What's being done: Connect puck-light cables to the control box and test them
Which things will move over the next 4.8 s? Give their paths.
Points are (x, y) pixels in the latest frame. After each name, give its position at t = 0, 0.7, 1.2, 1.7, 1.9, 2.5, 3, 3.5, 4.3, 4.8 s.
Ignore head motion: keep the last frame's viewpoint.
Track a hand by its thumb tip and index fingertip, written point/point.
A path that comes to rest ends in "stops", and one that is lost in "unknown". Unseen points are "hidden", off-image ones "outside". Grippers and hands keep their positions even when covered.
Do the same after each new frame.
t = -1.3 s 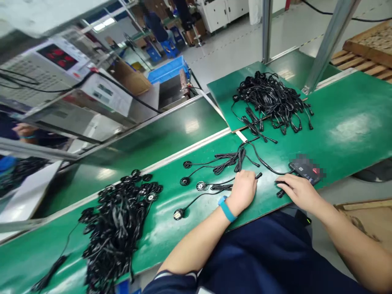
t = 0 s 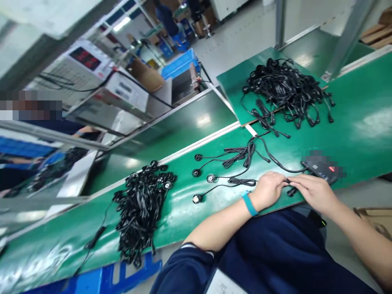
black control box with leads: (323, 168) (320, 167) (320, 167) (320, 167) (320, 167) (320, 167) (320, 167) (320, 167) (320, 167) (314, 167)
right hand: (293, 183)/(286, 180) (323, 190)/(328, 182) (320, 188)/(326, 180) (318, 186)/(323, 180) (319, 186)/(324, 180) (321, 186)/(323, 180) (320, 185)/(325, 180) (320, 185)/(324, 181) (282, 190)/(282, 184) (278, 188)/(282, 181)

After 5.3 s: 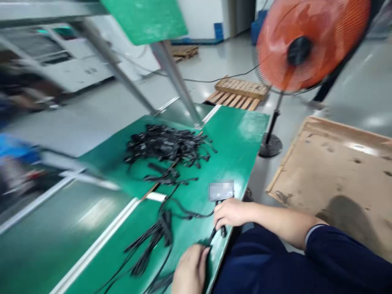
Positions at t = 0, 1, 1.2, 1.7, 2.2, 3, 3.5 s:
black puck-light cable: (160, 283) outside stops
black puck-light cable: (167, 226) (163, 232) (171, 262) (172, 265) (178, 259) (174, 261) (181, 251)
left hand: (206, 251)/(205, 258) (181, 204)/(182, 204) (197, 229)/(199, 218) (201, 226)/(204, 223) (205, 222)/(206, 225) outside outside
right hand: (214, 232)/(215, 230) (212, 217)/(210, 217) (212, 215)/(208, 215) (211, 216)/(207, 216) (212, 216)/(209, 216) (232, 200)/(230, 193) (230, 205)/(228, 193)

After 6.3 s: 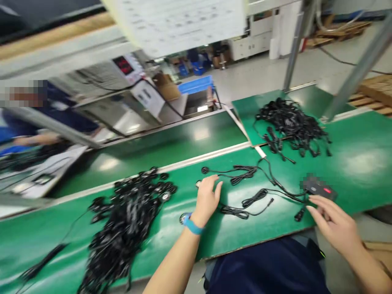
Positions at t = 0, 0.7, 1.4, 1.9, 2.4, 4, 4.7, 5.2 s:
black puck-light cable: (254, 198) (250, 201) (233, 205) (233, 205) (233, 205) (233, 205) hidden hidden
black puck-light cable: (241, 177) (241, 177) (237, 183) (249, 192) (254, 194) (262, 190) (263, 187) hidden
left hand: (222, 184)/(222, 179) (295, 211)/(285, 209) (266, 177)/(265, 173) (284, 194)/(284, 196) (295, 200)/(294, 201) (298, 201)/(297, 203) (294, 174)/(288, 170) (277, 114)/(276, 124)
right hand: (313, 211)/(313, 203) (307, 210)/(301, 209) unknown

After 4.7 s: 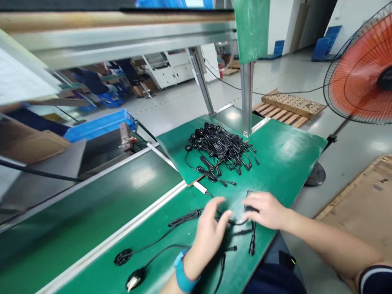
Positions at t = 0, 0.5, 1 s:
bunch of black puck-light cables: (220, 147) (217, 147) (217, 155)
left hand: (225, 207)/(222, 202) (199, 143)/(204, 151) (210, 139)/(217, 144)
right hand: (242, 211)/(239, 200) (216, 130)/(228, 133) (212, 133)/(213, 145)

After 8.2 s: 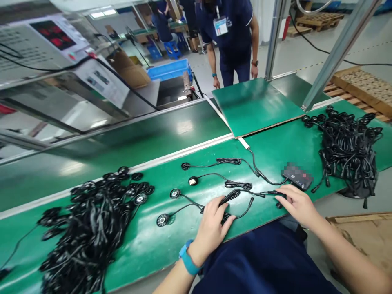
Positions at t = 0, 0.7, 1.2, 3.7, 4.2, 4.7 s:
left hand: (232, 215)/(230, 205) (199, 182)/(194, 176) unknown
right hand: (278, 196)/(275, 191) (298, 197)/(298, 190) (299, 197)/(303, 188) unknown

